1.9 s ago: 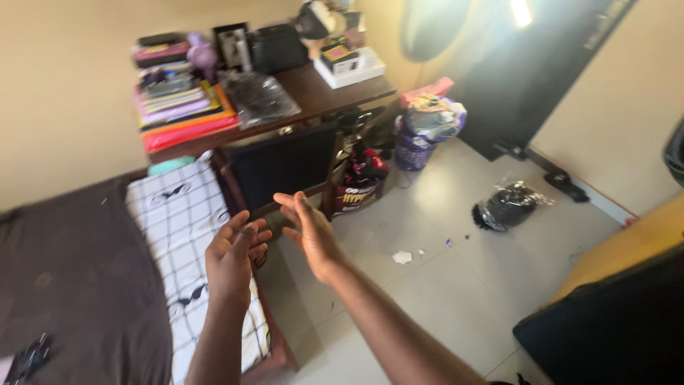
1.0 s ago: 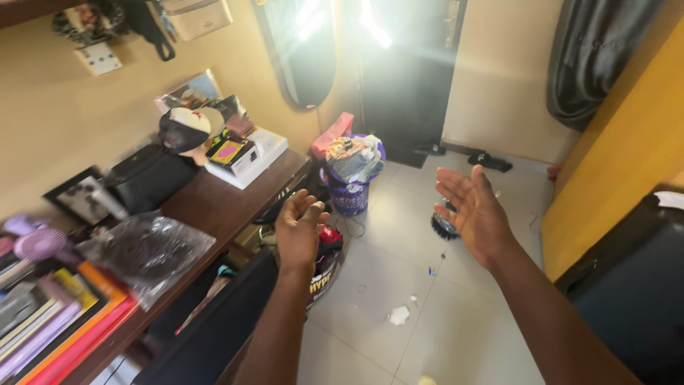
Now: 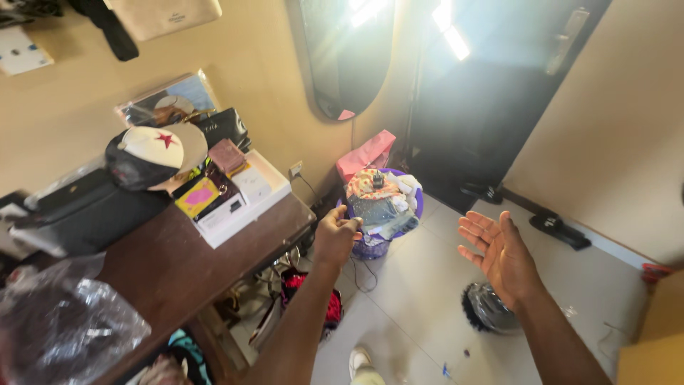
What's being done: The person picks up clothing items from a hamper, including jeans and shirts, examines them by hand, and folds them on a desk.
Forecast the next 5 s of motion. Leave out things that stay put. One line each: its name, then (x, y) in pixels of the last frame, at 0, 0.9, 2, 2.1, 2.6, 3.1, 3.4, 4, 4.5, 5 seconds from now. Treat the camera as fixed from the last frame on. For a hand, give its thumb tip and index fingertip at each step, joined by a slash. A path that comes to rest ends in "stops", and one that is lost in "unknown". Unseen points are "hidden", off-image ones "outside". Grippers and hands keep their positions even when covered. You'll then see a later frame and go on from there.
black power adapter with cable: (377, 181) (377, 181) (373, 167) (371, 174) (370, 192) (330, 164) (330, 152) (359, 158) (388, 163) hidden
left hand: (359, 219)/(344, 205) (366, 140)/(358, 139) (370, 160)/(360, 159) (368, 168)/(362, 167) (375, 190)/(360, 186) (333, 158)/(339, 161) (330, 145)/(340, 142) (324, 171)/(325, 176) (362, 152)/(360, 153) (348, 103)/(353, 114)
right hand: (509, 212)/(468, 216) (453, 129)/(433, 144) (399, 144)/(399, 158) (395, 157)/(395, 168) (390, 188)/(395, 186) (375, 183)/(377, 173) (357, 193)/(359, 199) (356, 124)/(365, 131) (348, 90)/(355, 100) (361, 131)/(354, 126)

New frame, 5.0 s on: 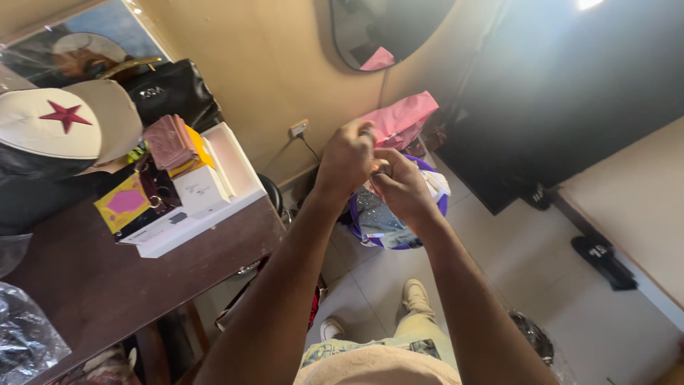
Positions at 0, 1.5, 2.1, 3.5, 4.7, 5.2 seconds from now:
black power adapter with cable: hidden hidden (402, 282) (361, 240) (426, 187) (401, 141)
left hand: (362, 121)/(368, 138) (381, 121)/(373, 137) (323, 102)/(314, 92) (352, 161)/(361, 163) (322, 141)/(328, 138) (379, 194)/(381, 202)
right hand: (374, 176)/(367, 157) (384, 149)/(385, 161) (331, 208)/(298, 166) (536, 61)/(531, 76) (396, 166)/(407, 170) (407, 99)/(397, 108)

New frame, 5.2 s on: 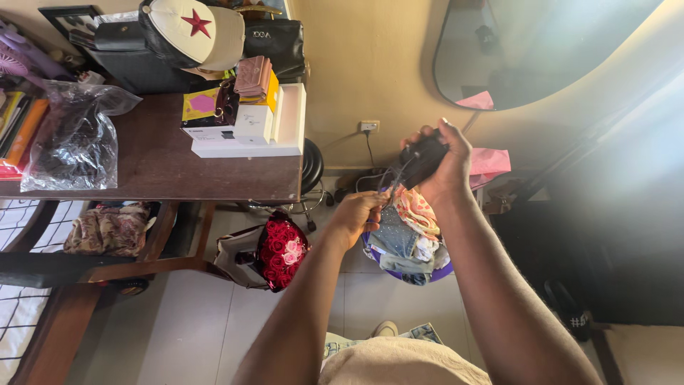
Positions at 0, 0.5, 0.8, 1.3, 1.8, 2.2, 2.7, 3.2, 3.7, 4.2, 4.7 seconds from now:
black power adapter with cable: (423, 159) (395, 155) (371, 145) (399, 182) (432, 172) (409, 161) (406, 171) (396, 141) (374, 145) (358, 155) (393, 151)
left hand: (384, 196)/(383, 205) (398, 200)/(395, 150) (383, 172)/(379, 148) (314, 94)/(323, 110) (347, 185)/(332, 191) (386, 168)/(387, 161) (383, 158)/(384, 161) (367, 142)/(372, 143) (361, 112)/(365, 111) (354, 130)/(365, 136) (394, 183)/(402, 180)
right hand: (441, 121)/(431, 127) (418, 109)/(414, 108) (397, 131)/(386, 135) (414, 161)/(387, 174) (427, 160)/(426, 158) (395, 179)/(402, 166) (401, 187)/(405, 169) (393, 141)/(399, 139) (370, 139)/(376, 146) (359, 151)/(364, 138) (400, 154)/(414, 141)

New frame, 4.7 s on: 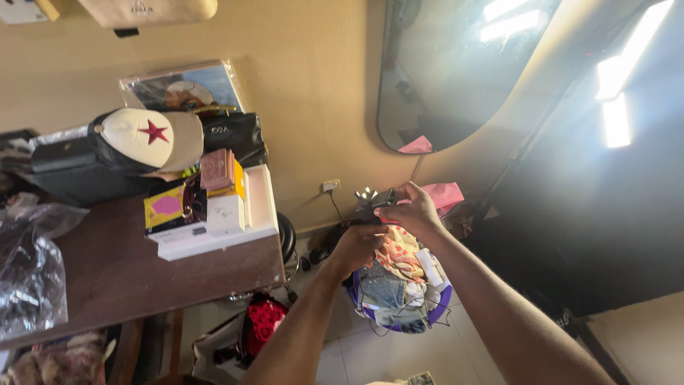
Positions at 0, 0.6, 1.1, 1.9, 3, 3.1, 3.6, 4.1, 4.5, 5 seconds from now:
black power adapter with cable: (373, 207) (387, 220) (390, 197) (331, 185) (383, 197) (391, 192) (398, 244) (403, 185) (400, 219) (364, 195)
left hand: (382, 237)/(387, 231) (369, 209)/(376, 201) (399, 220)/(398, 215) (338, 205)/(340, 204) (389, 228)/(395, 222) (407, 234)/(404, 228) (381, 214)/(379, 211) (410, 221)/(409, 215) (388, 200)/(392, 200) (367, 226)/(375, 223)
right hand: (381, 210)/(390, 195) (414, 226)/(396, 209) (399, 203)/(403, 186) (344, 190)/(341, 179) (400, 205)/(395, 199) (405, 194)/(405, 192) (418, 246)/(405, 228) (419, 191)/(415, 182) (418, 226)/(414, 204) (380, 198)/(375, 186)

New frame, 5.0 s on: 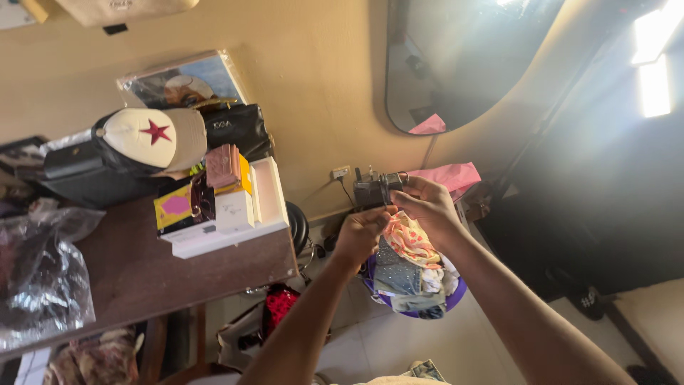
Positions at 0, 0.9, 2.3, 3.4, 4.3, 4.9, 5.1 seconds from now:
black power adapter with cable: (377, 190) (387, 195) (446, 236) (381, 237) (440, 208) (448, 222) (442, 221)
left hand: (381, 222)/(390, 218) (386, 213)/(393, 219) (433, 209)/(429, 205) (373, 194)/(375, 191) (427, 230)/(422, 229) (432, 212)/(425, 212) (434, 208)/(426, 204)
right hand: (394, 195)/(389, 181) (401, 204)/(397, 190) (465, 239)/(452, 213) (400, 248)/(393, 219) (457, 217)/(456, 200) (458, 241)/(461, 204) (453, 244)/(459, 206)

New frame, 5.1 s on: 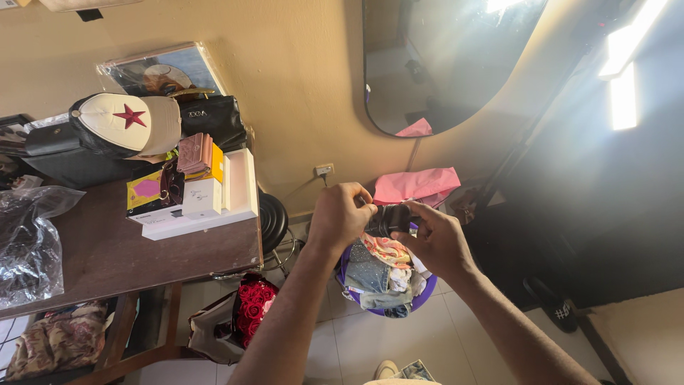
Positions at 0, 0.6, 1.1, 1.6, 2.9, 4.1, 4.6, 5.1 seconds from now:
black power adapter with cable: (387, 219) (373, 210) (325, 250) (349, 238) (390, 200) (339, 213) (360, 216) (375, 214)
left hand: (375, 206)/(369, 202) (321, 217)/(326, 221) (270, 151)/(274, 153) (276, 176)/(280, 179) (387, 263)/(377, 269) (321, 203)/(321, 194) (344, 211)/(348, 203) (351, 207)/(354, 196)
right hand: (398, 241)/(408, 206) (396, 206)/(389, 198) (342, 257)/(342, 242) (363, 248)/(362, 225) (408, 207)/(405, 200) (329, 233)/(360, 204) (351, 236)/(373, 203) (378, 235)/(393, 201)

